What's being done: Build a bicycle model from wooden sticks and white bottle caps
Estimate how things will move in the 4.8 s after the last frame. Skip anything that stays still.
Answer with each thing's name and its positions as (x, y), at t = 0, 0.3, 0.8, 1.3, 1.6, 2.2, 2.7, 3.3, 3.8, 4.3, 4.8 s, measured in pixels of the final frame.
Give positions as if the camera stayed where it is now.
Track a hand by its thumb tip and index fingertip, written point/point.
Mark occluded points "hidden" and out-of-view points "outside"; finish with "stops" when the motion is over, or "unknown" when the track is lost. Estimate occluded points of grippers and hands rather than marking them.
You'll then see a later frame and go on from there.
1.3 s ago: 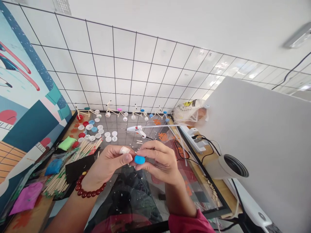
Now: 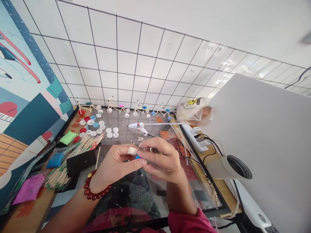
blue clay piece: (138, 157) (136, 158) (137, 154) (144, 148) (124, 139) (97, 161) hidden hidden hidden hidden (98, 175)
left hand: (146, 160)/(146, 163) (145, 160)/(143, 164) (143, 156)/(140, 161) (137, 156)/(137, 138) (124, 139)/(125, 132) (110, 163)/(108, 152) (115, 155)/(117, 154) (115, 156)/(117, 152) (115, 155)/(117, 155) (116, 155)/(117, 151) (101, 175)/(104, 164)
right hand: (142, 161)/(136, 154) (141, 162)/(135, 154) (138, 160)/(134, 150) (142, 154)/(142, 145) (136, 156)/(137, 140) (134, 163)/(134, 158) (135, 159)/(134, 160) (133, 161)/(134, 153) (133, 160)/(130, 156) (132, 164)/(133, 151) (148, 152)/(146, 148)

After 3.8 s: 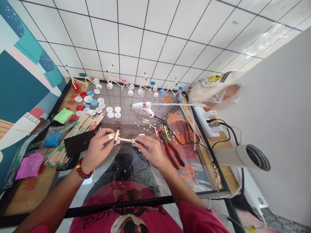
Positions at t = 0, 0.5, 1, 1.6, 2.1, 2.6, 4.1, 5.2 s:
blue clay piece: hidden hidden (96, 161) (130, 171) (131, 166) (132, 163) (129, 165) (127, 169)
left hand: (115, 139)/(119, 139) (116, 140)/(118, 135) (100, 161)/(104, 148) (133, 177)/(130, 148) (133, 167)/(131, 174) (132, 164)/(131, 170) (127, 168)/(129, 164) (130, 169)/(131, 172)
right hand: (136, 144)/(133, 140) (135, 148)/(136, 136) (154, 138)/(152, 133) (134, 172)/(130, 167) (134, 170)/(131, 162) (133, 167)/(131, 161) (131, 170)/(128, 163) (130, 171)/(125, 166)

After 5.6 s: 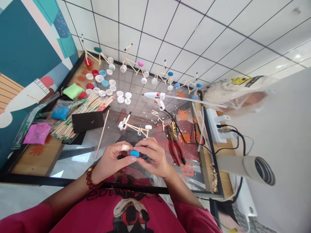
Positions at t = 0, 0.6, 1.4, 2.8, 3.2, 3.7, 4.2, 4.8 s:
left hand: (135, 157)/(136, 154) (132, 154)/(135, 153) (132, 155)/(134, 153) (129, 153)/(135, 148) (129, 154)/(137, 148) (131, 154)/(136, 148) (132, 155)/(136, 146) (135, 157)/(137, 155)

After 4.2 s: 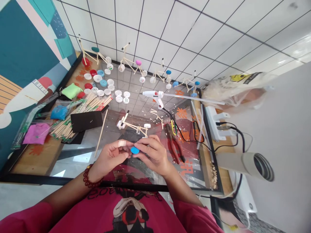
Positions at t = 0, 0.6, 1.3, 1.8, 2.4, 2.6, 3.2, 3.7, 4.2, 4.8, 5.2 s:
blue clay piece: (135, 150) (131, 154) (135, 151) (132, 149) (151, 130) (145, 125) (144, 125) (139, 128) (140, 127) (144, 125) (144, 126)
left hand: (130, 153)/(134, 144) (134, 155)/(136, 153) (132, 156)/(135, 144) (130, 153)/(130, 146) (133, 141)/(132, 135) (134, 134)/(130, 130) (134, 131)/(131, 127) (135, 129)/(135, 128) (134, 130)/(133, 127) (138, 130)/(138, 128) (138, 134)/(139, 129)
right hand: (135, 155)/(134, 147) (134, 157)/(129, 150) (134, 156)/(132, 146) (133, 157)/(133, 143) (151, 134)/(151, 127) (146, 129)/(146, 124) (145, 129)/(144, 123) (141, 132)/(139, 126) (142, 131)/(140, 125) (145, 130)/(144, 124) (145, 130)/(144, 124)

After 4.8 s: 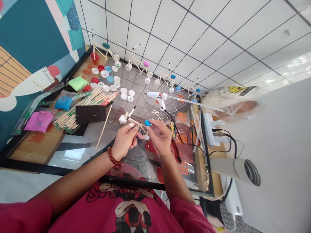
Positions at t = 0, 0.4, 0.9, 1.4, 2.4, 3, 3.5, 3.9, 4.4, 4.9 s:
blue clay piece: (148, 123) (147, 123) (146, 123) (147, 124) (156, 122) (152, 151) (160, 141) hidden hidden hidden
left hand: (142, 127)/(141, 126) (141, 131)/(142, 126) (139, 128)/(140, 130) (139, 128)/(141, 130) (137, 130)/(139, 128) (128, 140)/(128, 137) (115, 130)/(117, 122) (129, 124)/(126, 102) (129, 117)/(133, 114) (129, 122)/(131, 118)
right hand: (148, 128)/(148, 121) (148, 128)/(148, 122) (147, 128)/(147, 122) (147, 128)/(147, 122) (157, 127)/(156, 121) (156, 154)/(154, 149) (161, 146)/(162, 140) (146, 133)/(149, 132) (143, 128)/(142, 129) (143, 129)/(142, 129)

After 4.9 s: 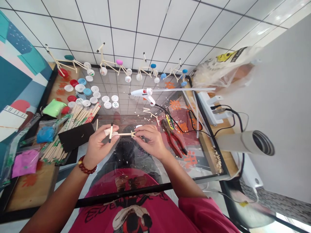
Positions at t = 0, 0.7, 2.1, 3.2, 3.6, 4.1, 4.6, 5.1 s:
left hand: (117, 135)/(118, 129) (119, 136)/(119, 134) (120, 138)/(121, 137) stops
right hand: (135, 137)/(134, 137) (133, 138)/(131, 131) (137, 133)/(133, 132) (135, 133)/(132, 134) (134, 139)/(136, 138) (135, 138)/(131, 139) stops

